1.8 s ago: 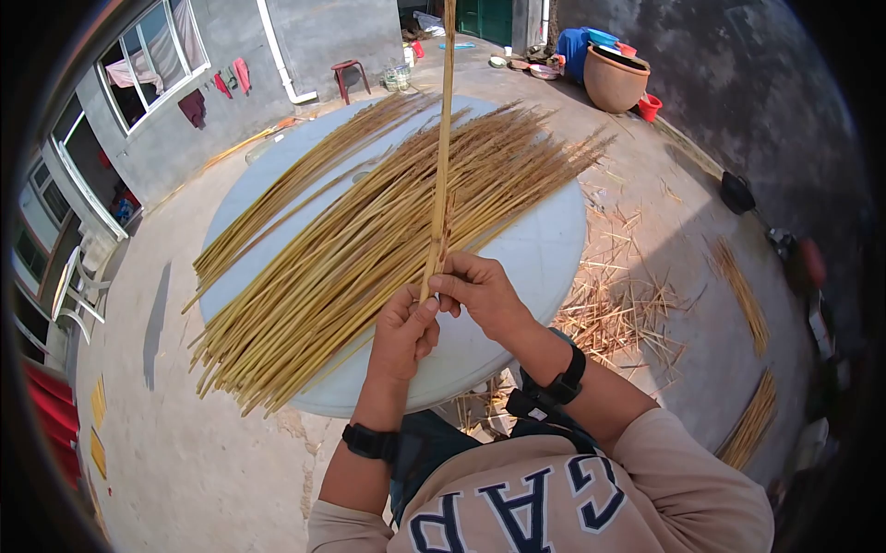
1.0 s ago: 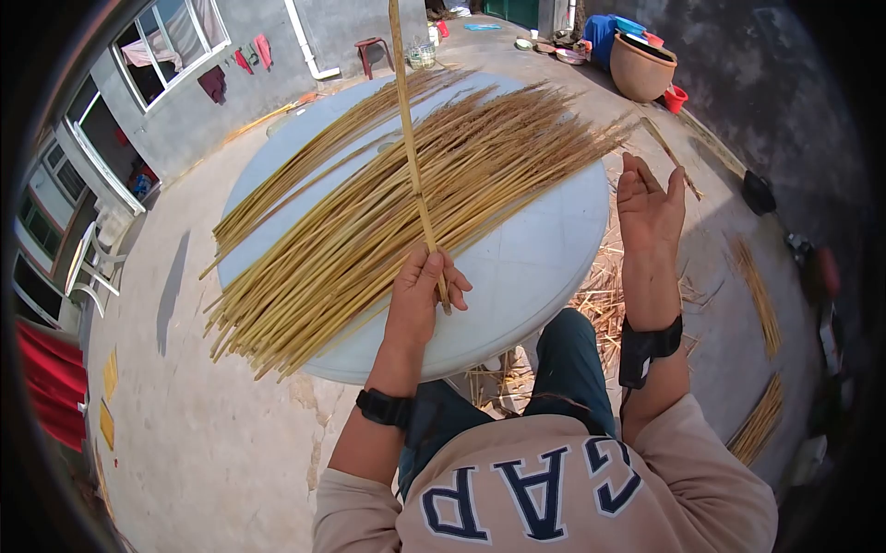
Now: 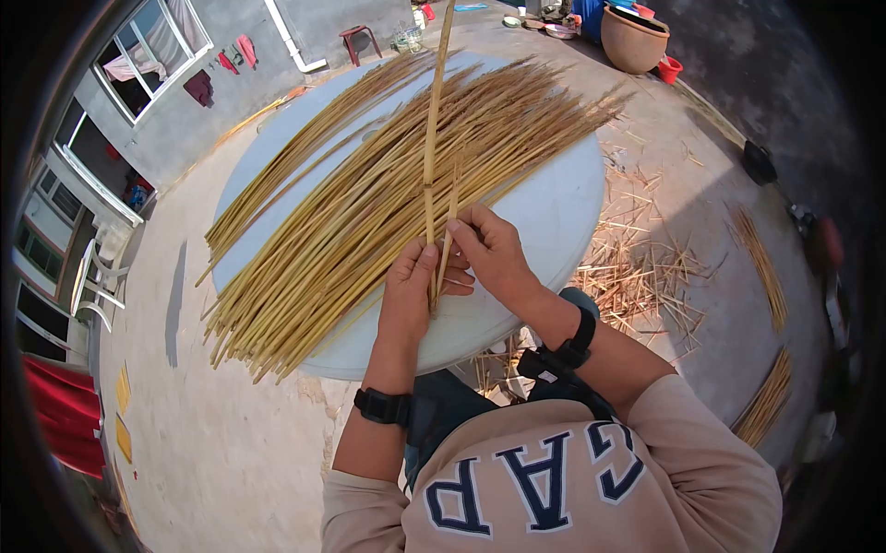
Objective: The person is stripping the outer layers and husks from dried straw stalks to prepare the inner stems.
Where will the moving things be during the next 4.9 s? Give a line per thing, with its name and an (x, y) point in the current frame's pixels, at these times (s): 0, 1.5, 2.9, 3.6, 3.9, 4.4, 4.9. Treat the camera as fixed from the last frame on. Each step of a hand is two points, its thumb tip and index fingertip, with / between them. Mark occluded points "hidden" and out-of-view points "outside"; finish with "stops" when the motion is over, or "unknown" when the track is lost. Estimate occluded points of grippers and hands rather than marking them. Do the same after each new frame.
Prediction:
dried straw stalk with husk: (431, 152) (368, 157) (545, 162) (411, 183) (409, 147) (448, 92) (267, 260)
short straw stalk piece: hidden hidden hidden (423, 391) (417, 369) (515, 396) (560, 289)
left hand: (433, 246)/(454, 248) (427, 254)/(435, 259) (458, 348)/(464, 339) (404, 391)/(411, 375) (399, 375)/(408, 364) (489, 405)/(496, 389) (322, 263)/(333, 266)
right hand: (452, 225)/(451, 234) (476, 275)/(484, 275) (507, 212)/(488, 244) (435, 296)/(437, 330) (468, 257)/(455, 279) (514, 206)/(489, 221) (446, 319)/(449, 325)

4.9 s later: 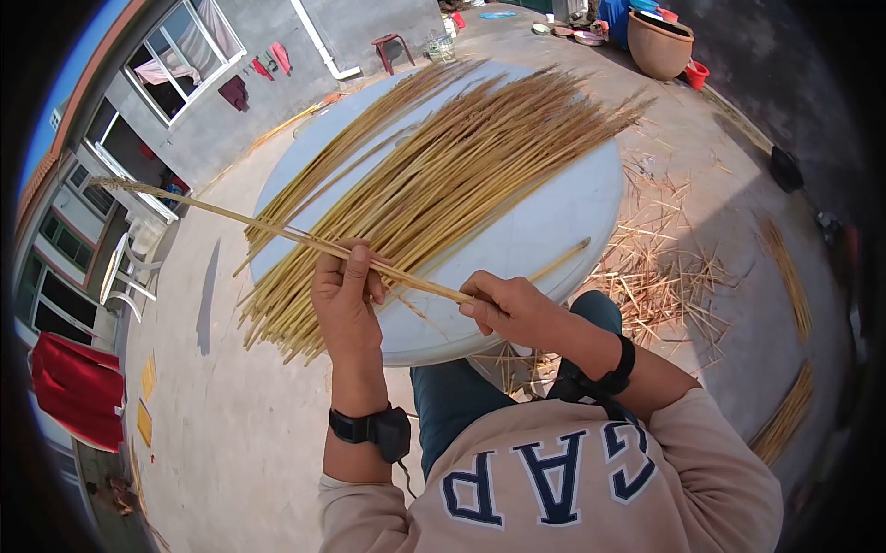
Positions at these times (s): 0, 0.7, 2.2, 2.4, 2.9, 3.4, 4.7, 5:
dried straw stalk with husk: (307, 241) (303, 267) (341, 277) (327, 276) (328, 282) (327, 280) (294, 297) (196, 211)
left hand: (356, 245)/(365, 248) (376, 278)/(374, 276) (377, 281)/(377, 257) (382, 288)/(383, 264) (383, 296)/(381, 269) (392, 302)/(387, 273) (308, 293)/(310, 269) (220, 231)/(221, 209)
right hand: (464, 301)/(468, 309) (451, 321)/(456, 311) (481, 319)/(481, 306) (458, 335)/(461, 331) (454, 331)/(455, 340) (457, 327)/(458, 340) (651, 181)/(627, 175) (673, 152)/(635, 149)

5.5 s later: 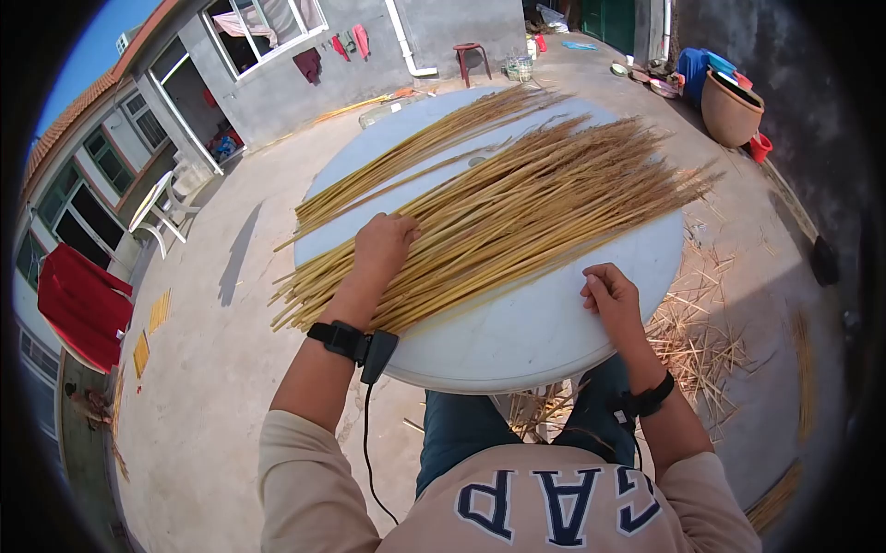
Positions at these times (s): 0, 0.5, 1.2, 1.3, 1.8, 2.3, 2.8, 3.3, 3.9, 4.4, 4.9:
single dried straw stalk: (422, 171) (422, 171) (402, 178) (409, 176) (427, 175) (344, 85) (552, 140) (536, 146) (543, 167) (446, 201) hidden
left hand: (414, 232)/(412, 232) (391, 235)/(391, 232) (287, 238)/(286, 230) (298, 240)/(298, 227) (318, 236)/(317, 228) (321, 175)/(330, 166) (573, 227)/(573, 219) (559, 228)/(562, 209) (475, 209)/(479, 194) (355, 260)/(352, 247) (446, 158)/(448, 153)
right hand: (591, 279)/(584, 275) (588, 280)/(583, 277) (588, 280)/(583, 279) (590, 279)/(585, 278) (591, 279)/(587, 278) (588, 284)/(585, 281) (591, 285)/(579, 288) (565, 301)/(564, 300) (570, 293)/(566, 294) (567, 297)/(565, 297) (565, 301)/(564, 297)

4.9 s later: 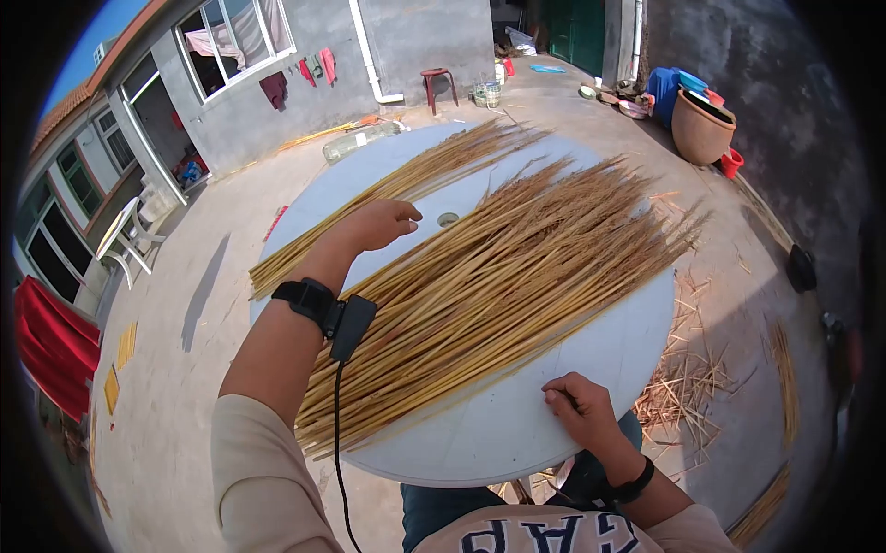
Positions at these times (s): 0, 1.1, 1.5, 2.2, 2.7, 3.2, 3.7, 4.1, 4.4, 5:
small bunch of straw stalks: hidden hidden hidden hidden (373, 224) (381, 219) (394, 193) (350, 186) (453, 187) (619, 317)
left hand: (413, 228)/(416, 219) (441, 143)/(435, 144) (637, 277)/(634, 224) (310, 282)/(298, 252) (300, 280)/(302, 268) (302, 290)/(302, 274) (288, 262)/(289, 253) (272, 267)/(269, 270) (388, 292)/(395, 295) (573, 404)/(580, 390)
right hand: (552, 395)/(551, 390) (560, 393)/(558, 388) (555, 392)/(554, 389) (551, 394)/(551, 389) (551, 393)/(550, 388) (551, 394)/(551, 389) (553, 393)/(553, 387) (553, 393)/(553, 388) (552, 391)/(551, 385) (585, 361)/(564, 361)

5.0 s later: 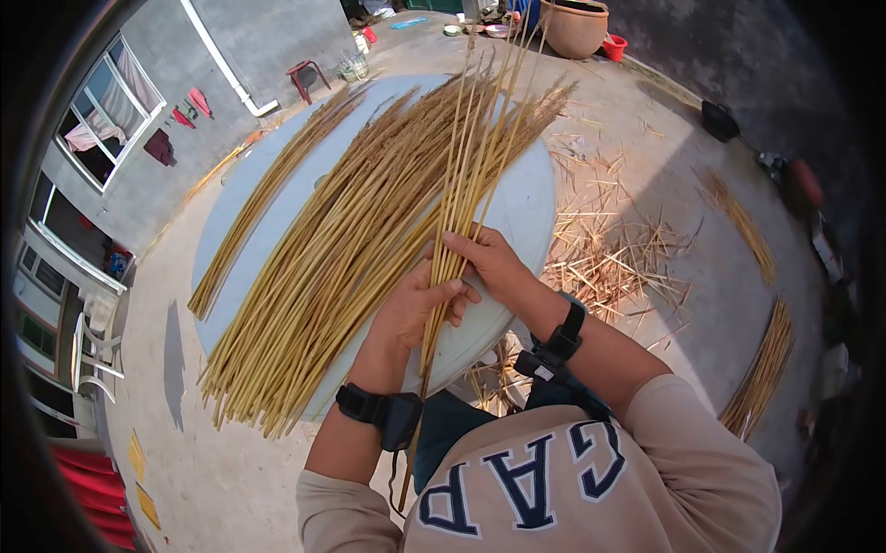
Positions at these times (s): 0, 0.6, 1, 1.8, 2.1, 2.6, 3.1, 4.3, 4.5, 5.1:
small bunch of straw stalks: (467, 187) (480, 207) (496, 208) (490, 210) (491, 219) (483, 216) (468, 217) (439, 195) (438, 199) (421, 211)
long thick straw stalk: (422, 387) (422, 387) (416, 323) (418, 274) (389, 286) (377, 308) (376, 280) hidden hidden hidden
left hand: (460, 280)/(466, 267) (472, 288)/(480, 275) (435, 261)/(460, 270) (394, 346)/(393, 325) (349, 371)/(366, 349) (369, 403)/(353, 366) (325, 391)/(304, 371) (459, 278)/(463, 269) (444, 266)/(457, 265) (451, 274)/(455, 266)
right hand: (450, 236)/(438, 247) (465, 227)/(450, 227) (474, 219)/(460, 221) (466, 223)/(456, 224) (466, 225)/(457, 226) (466, 225)/(457, 223) (465, 224)/(456, 226) (439, 237)/(432, 233) (443, 232)/(432, 229) (447, 231)/(465, 210)

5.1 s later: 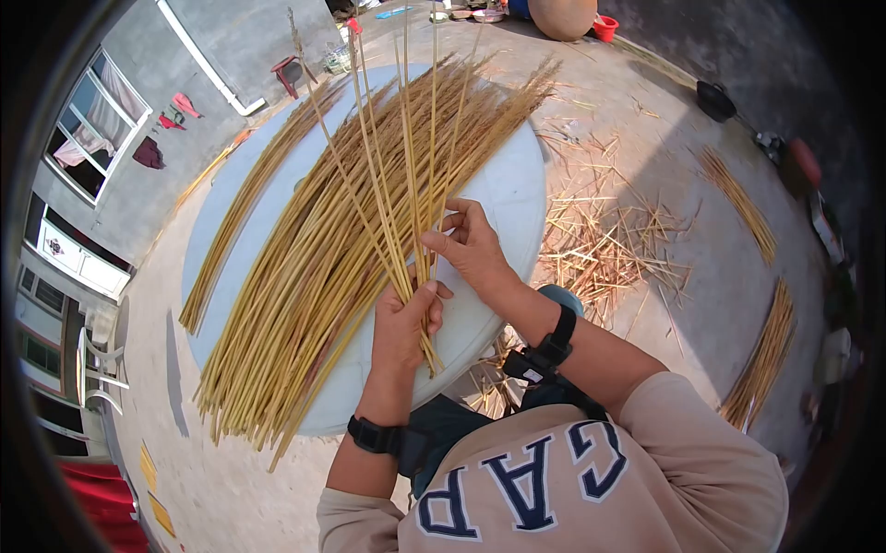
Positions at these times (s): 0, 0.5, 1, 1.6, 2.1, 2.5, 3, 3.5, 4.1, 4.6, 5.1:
small bunch of straw stalks: (396, 214) (393, 212) (378, 224) (389, 231) (350, 236) (344, 241) (345, 239) (329, 257) (316, 246) (285, 260) (247, 222)
thin straw stalk: hidden hidden (422, 200) (418, 211) (437, 204) (450, 206) (439, 209) (400, 250) (387, 236) (492, 158) (512, 145)
left hand: (431, 281)/(435, 272) (430, 284)/(426, 267) (421, 281)/(422, 271) (422, 284)/(419, 279) (386, 270)/(407, 269) (385, 274)/(404, 264) (399, 278)/(409, 274) (382, 279)/(395, 265) (378, 279)/(391, 259) (330, 299)/(348, 296) (228, 365)/(220, 367)
right hand: (425, 235)/(445, 210) (408, 248)/(425, 248) (421, 247)/(421, 256) (429, 241)/(421, 247) (432, 236)/(433, 247) (447, 223)/(444, 230) (434, 273)/(436, 275) (440, 334)/(440, 331) (440, 344)/(438, 337) (474, 266)/(466, 272) (487, 257)/(473, 265)

